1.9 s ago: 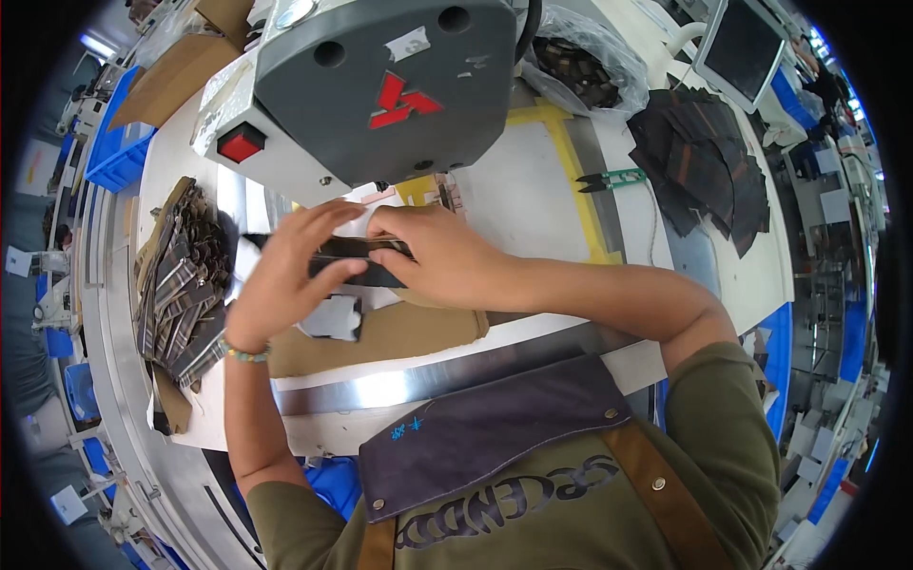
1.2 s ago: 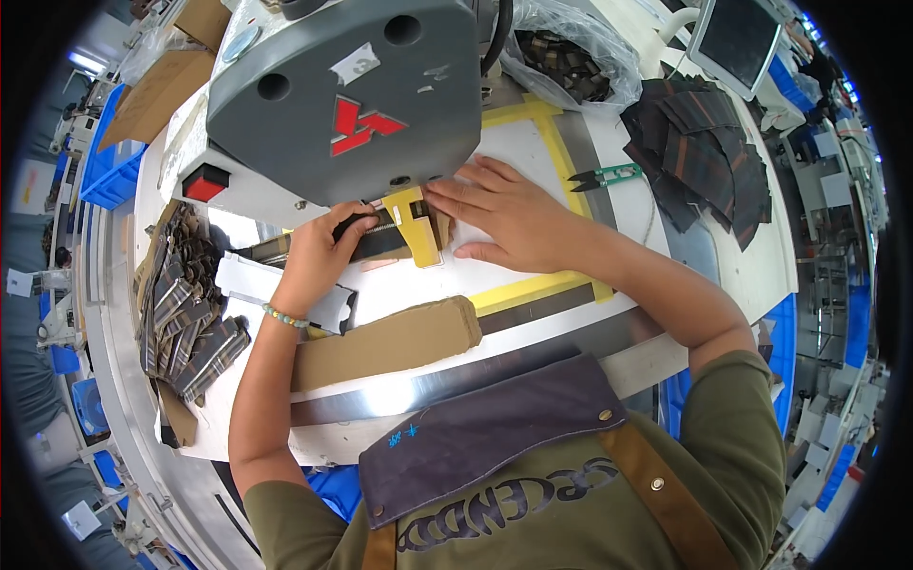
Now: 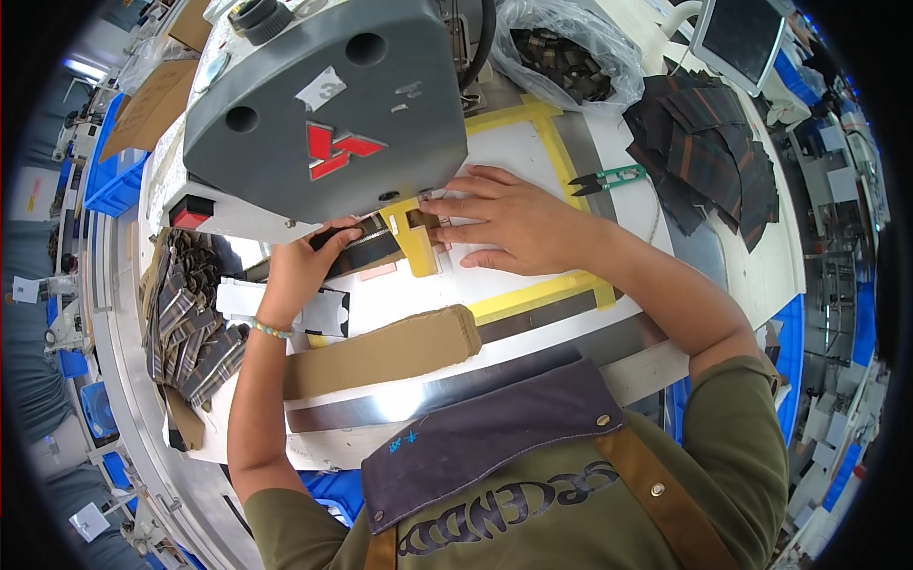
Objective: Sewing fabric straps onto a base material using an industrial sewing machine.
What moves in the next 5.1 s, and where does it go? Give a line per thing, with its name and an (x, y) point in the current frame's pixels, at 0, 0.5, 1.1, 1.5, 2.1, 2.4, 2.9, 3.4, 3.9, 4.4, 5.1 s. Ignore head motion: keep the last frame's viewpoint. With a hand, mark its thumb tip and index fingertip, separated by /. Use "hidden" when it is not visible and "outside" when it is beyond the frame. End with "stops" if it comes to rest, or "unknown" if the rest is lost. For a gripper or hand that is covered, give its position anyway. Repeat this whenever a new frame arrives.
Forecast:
plaid zipper strap with tan backing and white end panel: (347, 251) (343, 252) (351, 252) (356, 252) (357, 248) (324, 250) (318, 252) (314, 254) stops
left hand: (349, 236)/(350, 230) (329, 238)/(331, 234) (350, 230)/(343, 225) (361, 232)/(353, 226) (362, 229)/(355, 223) (384, 286)/(384, 246) (386, 291)/(378, 243) stops
right hand: (465, 264)/(438, 236) (464, 266)/(438, 237) (478, 244)/(453, 227) (478, 245)/(450, 227) (469, 262)/(439, 232) (468, 261)/(441, 230) (468, 262)/(442, 229) (469, 267)/(444, 236) (472, 259)/(448, 227) (467, 262)/(446, 227) (487, 235)/(459, 212)

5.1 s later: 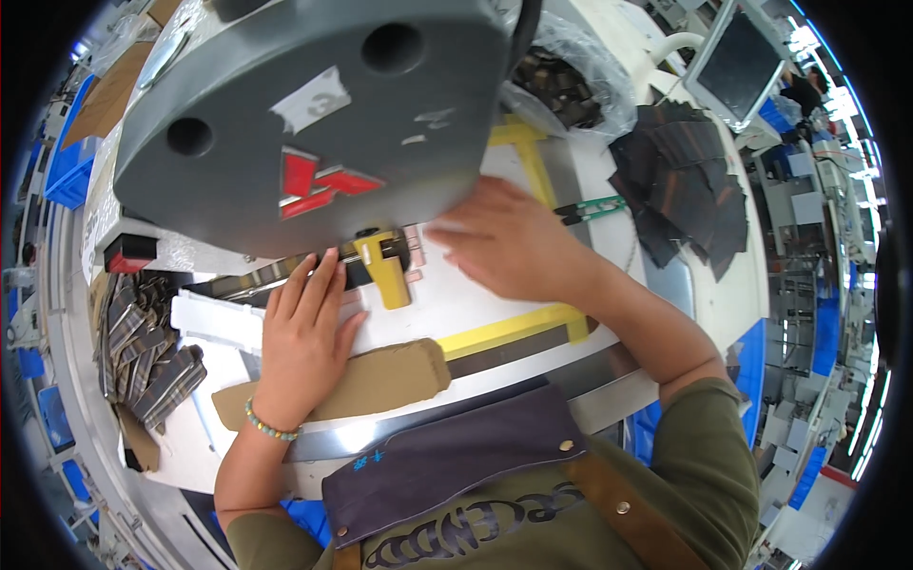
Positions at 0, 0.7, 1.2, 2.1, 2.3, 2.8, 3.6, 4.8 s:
small dark fabric loop tab: hidden (576, 103) (600, 105) (393, 366) (409, 379) (380, 256) (383, 257) (390, 244)
left hand: (352, 316)/(339, 266) (350, 313)/(336, 268) (389, 338)/(382, 297) (393, 329)/(410, 335) (409, 355)/(422, 366) (349, 304)/(348, 270) (378, 313)/(382, 260) (384, 313)/(380, 257)
right hand: (459, 263)/(432, 238) (582, 113)/(572, 101) (594, 102)/(587, 91) (451, 364)/(422, 362) (446, 380)/(426, 382) (439, 259)/(417, 247) (441, 265)/(422, 246) (437, 277)/(415, 250)

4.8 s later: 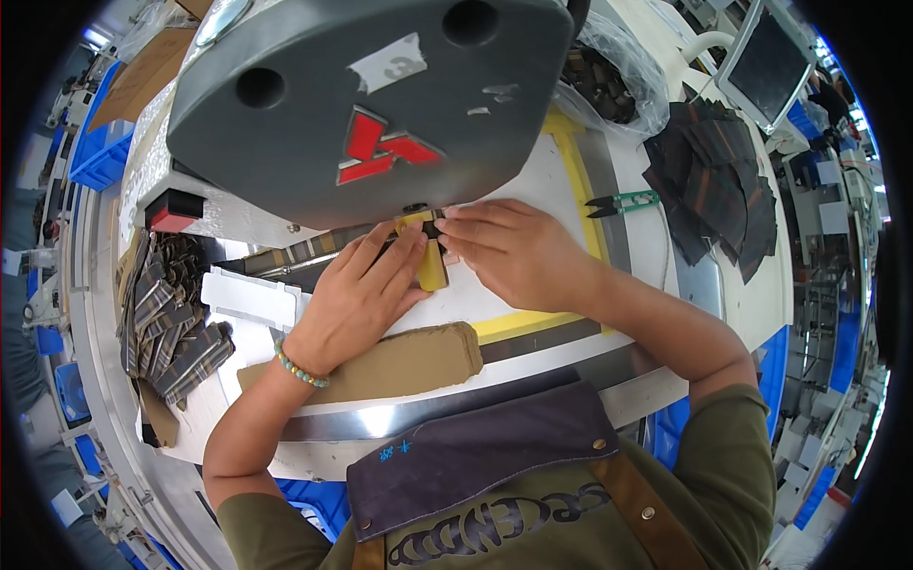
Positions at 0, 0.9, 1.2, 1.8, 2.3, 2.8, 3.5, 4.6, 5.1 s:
plaid zipper strap with tan backing and white end panel: (301, 259) (303, 253) (307, 245) (351, 242) (307, 251) (312, 274) (341, 251) (417, 298) (425, 296)
small dark fabric loop tab: (432, 225) (451, 217) (443, 228) (443, 228) (443, 228) hidden hidden hidden hidden
left hand: (418, 298)/(416, 241) (423, 265)/(427, 209) (420, 255)/(422, 201) (336, 294)/(345, 253) (257, 298)/(244, 287) (488, 374)/(502, 340) (437, 292)/(443, 235) (435, 286)/(447, 237) (413, 279)/(423, 226)
right hand: (472, 264)/(451, 236) (472, 217)/(463, 169) (472, 209)/(463, 164) (483, 244)/(470, 191) (486, 241)/(470, 197) (469, 286)/(468, 291) (477, 195)/(489, 203) (498, 245)/(467, 238) (497, 244)/(462, 238)

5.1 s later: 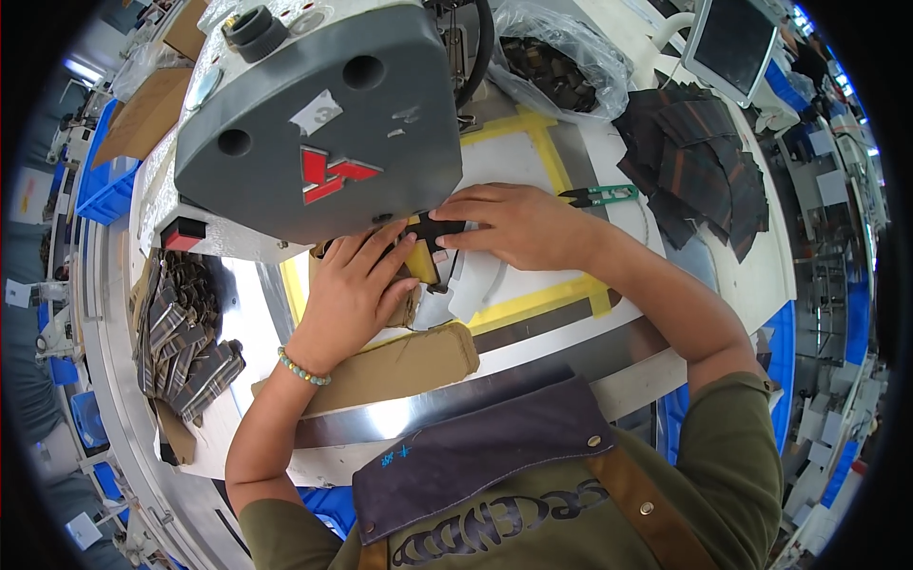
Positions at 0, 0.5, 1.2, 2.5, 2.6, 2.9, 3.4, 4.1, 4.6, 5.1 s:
plaid zipper strap with tan backing and white end panel: (417, 301) (412, 295) (395, 265) (407, 307) (408, 307) (423, 313) (415, 312) stops
left hand: (404, 286)/(408, 235) (402, 276)/(403, 226) (382, 230)/(373, 220) (411, 240)/(404, 245) (409, 242)/(405, 244) (418, 281)/(434, 231) (412, 266)/(415, 227) (400, 277)/(389, 227) (400, 297)/(405, 227) (396, 291)/(402, 223)
right hand: (481, 247)/(446, 244) (472, 241)/(444, 234) (462, 198)/(443, 189) (481, 249)/(445, 249) (480, 249)/(445, 251) (485, 246)/(451, 242) (477, 247)/(443, 234) (473, 252)/(442, 235) (471, 254)/(443, 236) (469, 246)/(440, 229)

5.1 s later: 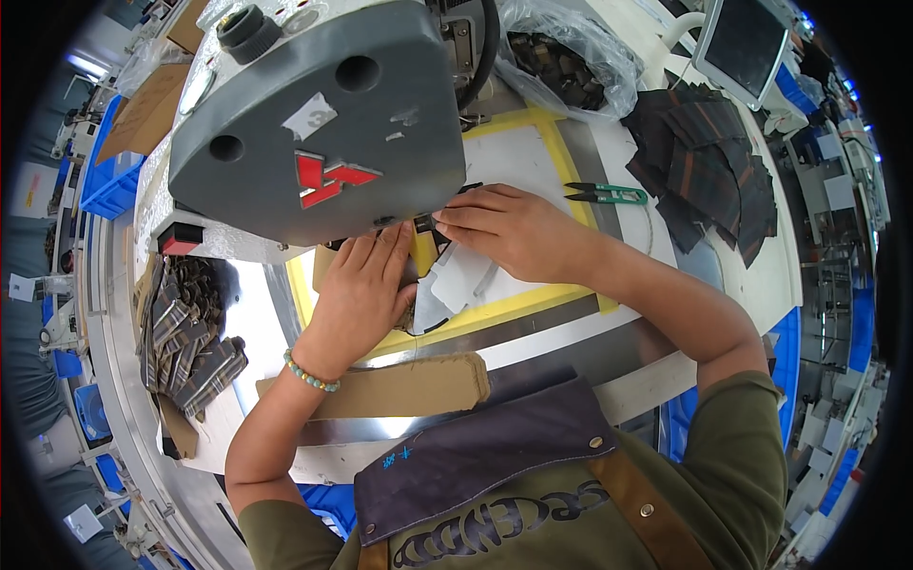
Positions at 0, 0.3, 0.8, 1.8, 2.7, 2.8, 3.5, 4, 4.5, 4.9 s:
plaid zipper strap with tan backing and white end panel: (419, 311) (411, 285) (407, 274) (408, 300) (401, 286) (410, 284) (409, 294) (408, 290) stops
left hand: (400, 291)/(407, 222) (393, 268)/(396, 217) (388, 255)/(387, 220) (383, 288)/(393, 229) outside outside (448, 438)/(464, 391) (475, 393)/(477, 332) (403, 302)/(376, 253) (410, 303)/(380, 253)
right hand: (474, 246)/(444, 229) (469, 224)/(442, 207) (470, 212)/(452, 205) (478, 226)/(441, 207) (487, 210)/(443, 201) (492, 208)/(445, 199) (493, 214)/(442, 202) (489, 219)/(445, 205) stops

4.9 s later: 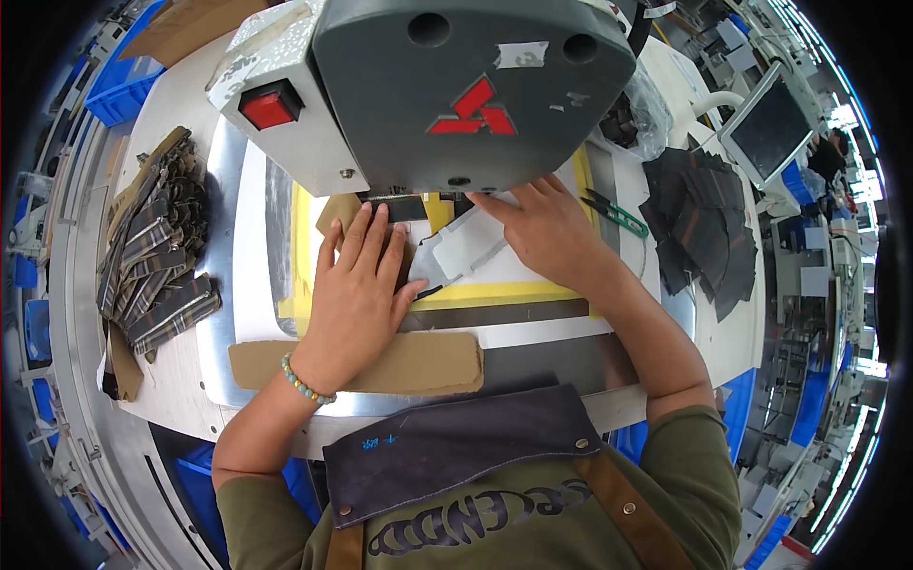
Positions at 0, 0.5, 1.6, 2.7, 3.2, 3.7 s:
plaid zipper strap with tan backing and white end panel: (414, 264) (415, 260) (415, 260) (415, 263) (406, 263) (400, 292)
left hand: (415, 281)/(398, 224) (414, 280)/(399, 222) (415, 281)/(399, 224) (418, 284)/(399, 226) (389, 260)/(377, 209) (374, 243)/(374, 215)
right hand: (509, 222)/(477, 194) (510, 220)/(477, 191) (509, 224)/(475, 191) (509, 227)/(477, 195) (511, 222)/(476, 192) (486, 244)/(480, 221)

